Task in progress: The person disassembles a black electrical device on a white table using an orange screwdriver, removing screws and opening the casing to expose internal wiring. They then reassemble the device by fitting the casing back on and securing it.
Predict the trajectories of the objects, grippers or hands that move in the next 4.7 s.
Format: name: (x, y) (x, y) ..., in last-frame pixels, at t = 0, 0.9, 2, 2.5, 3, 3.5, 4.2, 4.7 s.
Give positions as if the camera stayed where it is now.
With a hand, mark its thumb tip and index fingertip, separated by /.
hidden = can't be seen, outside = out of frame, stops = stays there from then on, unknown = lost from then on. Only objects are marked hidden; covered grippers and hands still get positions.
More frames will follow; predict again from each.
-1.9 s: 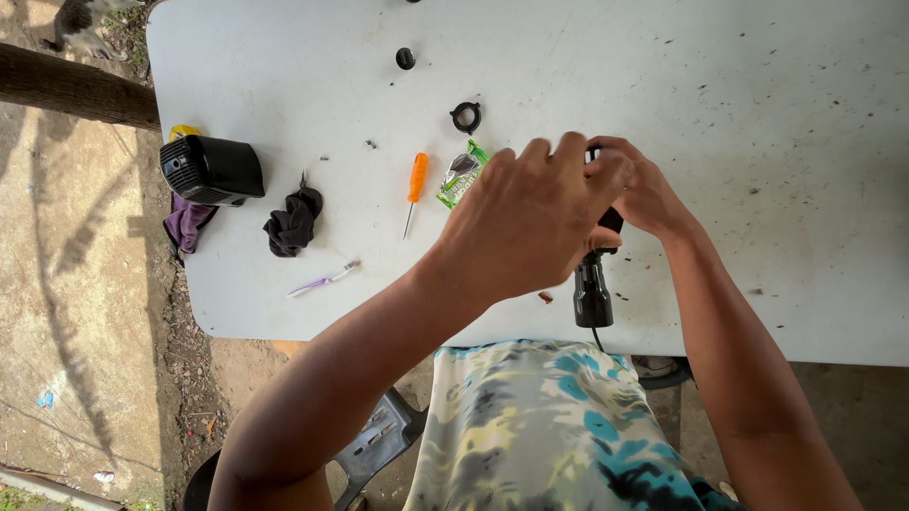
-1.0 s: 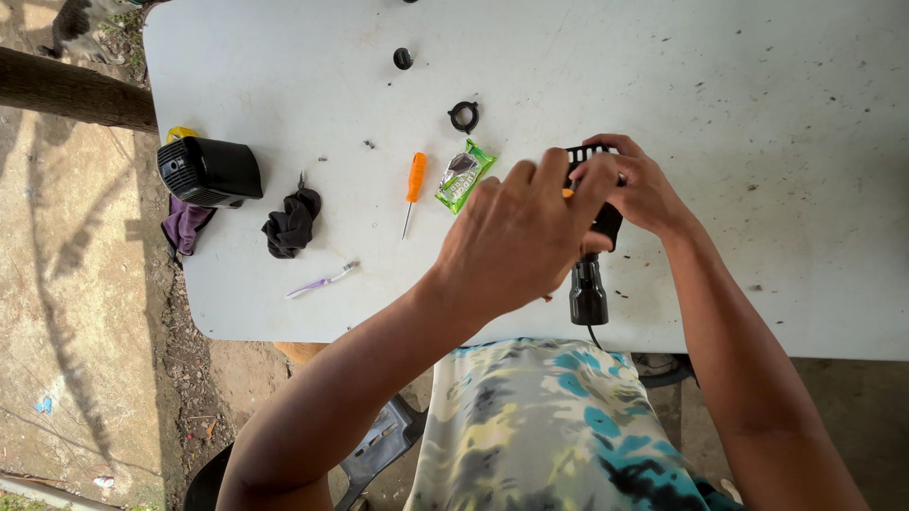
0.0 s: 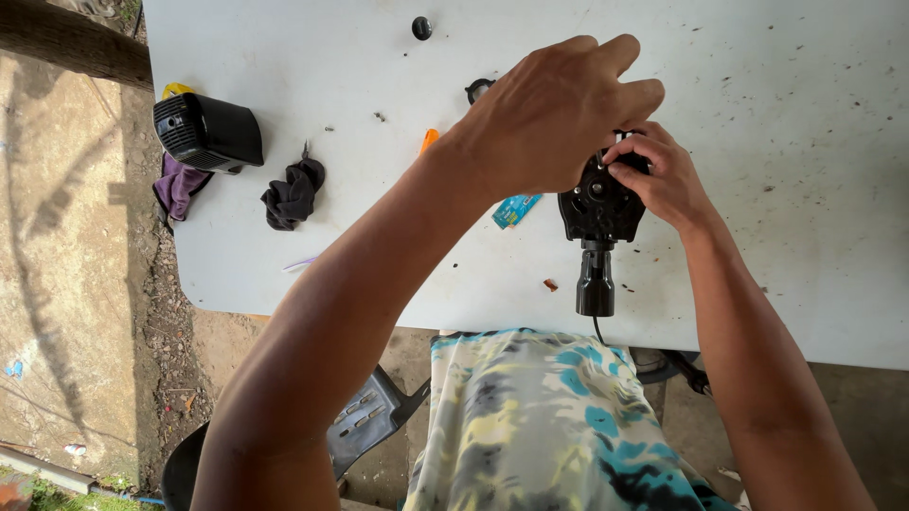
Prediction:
black fan motor assembly: (599, 217) (609, 250) (612, 259) (606, 253) (608, 250) (609, 234) (603, 224) (602, 230)
left hand: (588, 130)/(624, 104) (636, 170)/(697, 136) (650, 186)/(711, 120) (652, 182)/(721, 105) (658, 177)/(691, 63) (623, 178)/(690, 128) (598, 188)/(637, 147) (610, 203)/(616, 201)
right hand: (612, 170)/(610, 163) (616, 152)/(621, 148) (616, 163)/(621, 147) (626, 169)/(623, 147) (630, 150)/(627, 134) (629, 144)/(627, 149) (626, 150)/(616, 148) (618, 154)/(610, 149)

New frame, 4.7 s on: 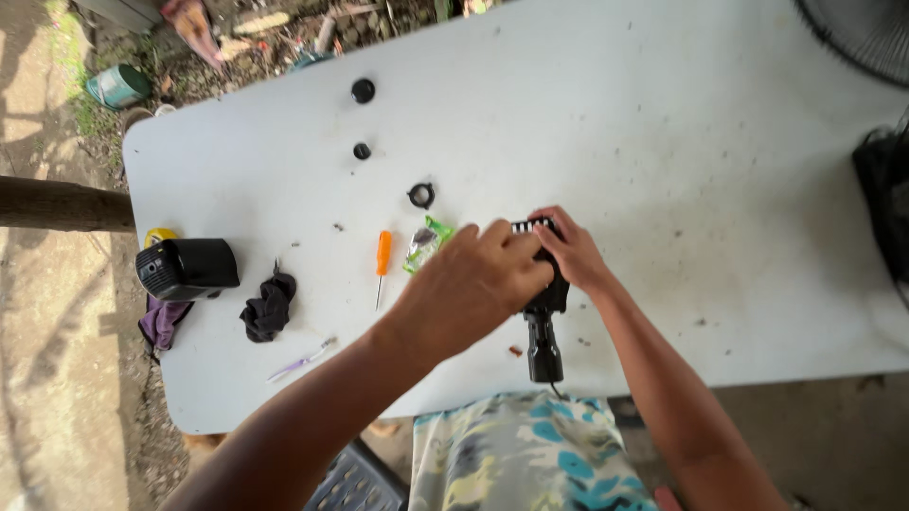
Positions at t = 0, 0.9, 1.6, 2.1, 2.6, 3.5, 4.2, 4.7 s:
black fan motor assembly: (543, 291) (555, 314) (541, 288) (535, 283) (535, 284) (534, 286) (536, 287) (544, 297)
left hand: (512, 276)/(513, 275) (524, 263)/(527, 236) (534, 242)/(490, 252) (499, 252)/(476, 255) (474, 281)/(462, 278) (500, 264)/(475, 280) (477, 264)/(464, 268) (485, 280)/(479, 290)

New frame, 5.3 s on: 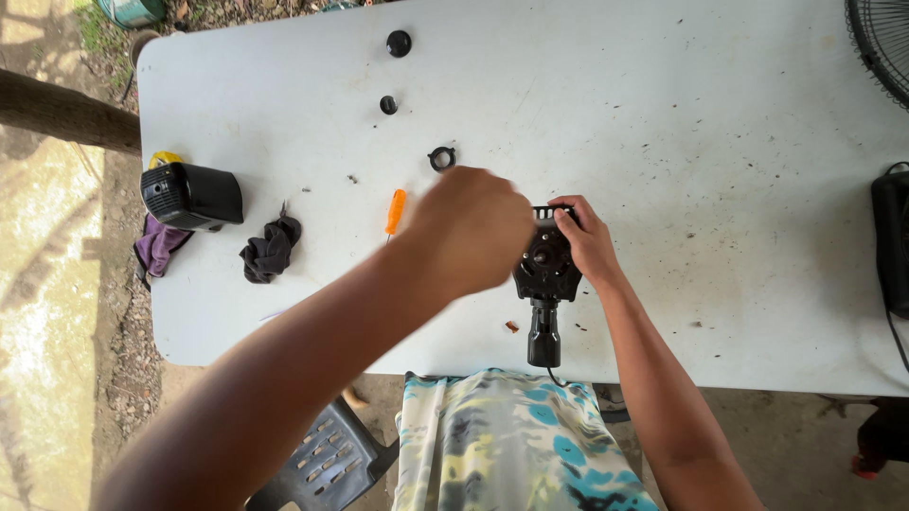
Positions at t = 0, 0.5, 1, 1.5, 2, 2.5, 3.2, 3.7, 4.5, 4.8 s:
black fan motor assembly: (547, 270) (544, 282) (534, 295) (524, 305) (523, 306) (535, 308) (527, 313) (532, 292) stops
long orange-handled screwdriver: hidden (477, 288) (502, 290) (497, 303) (433, 235) (350, 171) (359, 172) (494, 292) (506, 276) (510, 274)
left hand: (497, 243)/(494, 237) (496, 301)/(490, 301) (512, 319)/(511, 305) (505, 328)/(493, 320) (431, 258)/(440, 259) (353, 195)/(350, 187) (360, 187)/(359, 187) (509, 318)/(510, 316) (521, 302)/(510, 302) (525, 300)/(512, 303)
right hand: (556, 210)/(551, 209) (572, 225)/(561, 227) (559, 243)/(553, 242) (559, 258)/(552, 255) (555, 256)/(549, 254) (574, 258)/(567, 255) (573, 271)/(566, 264) (567, 255)/(565, 246) (558, 248)/(560, 240) (559, 247)/(559, 241)

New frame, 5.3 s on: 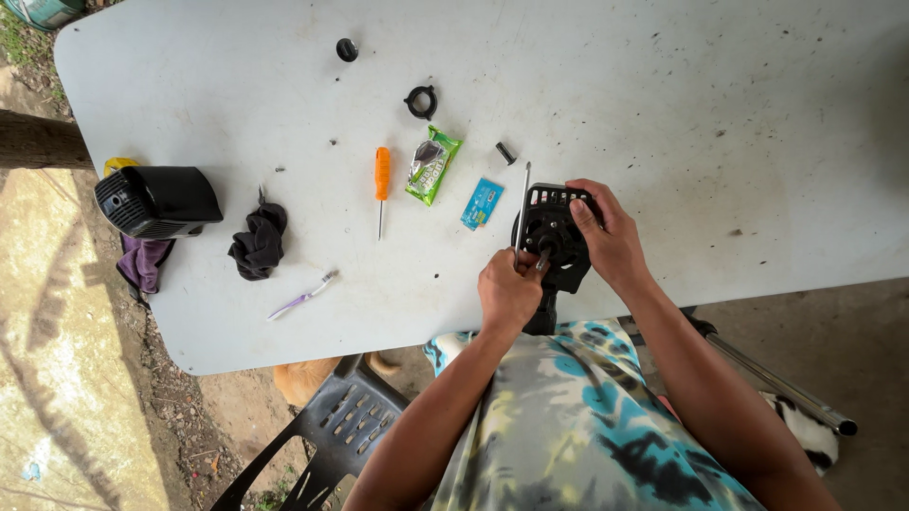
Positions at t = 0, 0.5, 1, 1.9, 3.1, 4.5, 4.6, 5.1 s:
long orange-handled screwdriver: (520, 233) (502, 267) (435, 305) (481, 287) (529, 321) (534, 315) (532, 299) (520, 317)
left hand: (544, 264)/(533, 266) (533, 267)/(523, 266) (435, 343)/(433, 301) (484, 291)/(446, 277) (540, 328)/(530, 307) (531, 325)/(519, 295) (554, 306)/(515, 290) (567, 370)/(532, 290)
right hand: (572, 196)/(568, 186) (575, 194)/(571, 181) (560, 255)/(572, 176) (553, 261)/(567, 180) stops

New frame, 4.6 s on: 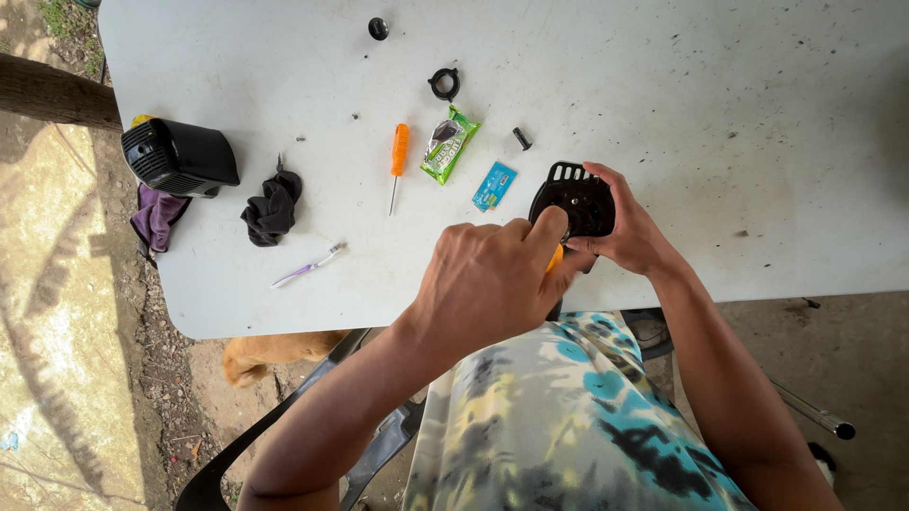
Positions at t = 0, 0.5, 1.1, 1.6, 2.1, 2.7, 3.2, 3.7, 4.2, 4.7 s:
black fan motor assembly: (575, 217) (569, 225) (570, 224) (568, 218) (566, 214) (566, 232) (557, 235) stops
long orange-handled screwdriver: (554, 258) (541, 272) (559, 281) (567, 253) (566, 259) (538, 266) (518, 271) (478, 272) (485, 276) (488, 261)
left hand: (575, 266)/(538, 248) (582, 330)/(556, 246) (555, 324)/(579, 250) (556, 283)/(579, 249) (583, 297)/(607, 263) (543, 269)/(503, 244) (517, 298)/(478, 291) (466, 288)/(450, 285) (479, 299)/(466, 289) (489, 271)/(469, 273)
right hand: (564, 244)/(586, 165) (568, 242)/(586, 166) (572, 243)/(587, 169) (567, 240)/(582, 171) (574, 228)/(587, 166) (563, 248)/(583, 171) (558, 249)/(575, 175) (551, 249)/(567, 176) (550, 248)/(566, 174) (560, 242)/(570, 175)

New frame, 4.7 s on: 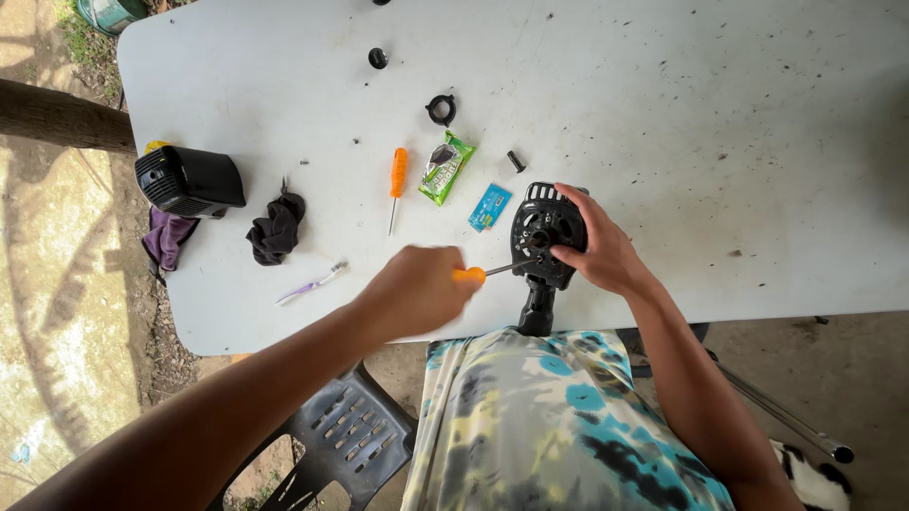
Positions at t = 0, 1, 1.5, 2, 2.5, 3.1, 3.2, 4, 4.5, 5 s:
long orange-handled screwdriver: (476, 275) (476, 290) (468, 294) (475, 283) (466, 291) (479, 285) (472, 281) (476, 287) (478, 285) (476, 277)
left hand: (477, 285)/(458, 286) (481, 307)/(466, 313) (469, 308)/(455, 298) (444, 309)/(436, 280) (454, 331)/(446, 290) (443, 311)/(476, 273) (470, 296)/(446, 287) (430, 308)/(473, 265) (475, 311)/(457, 280) (483, 308)/(472, 275)

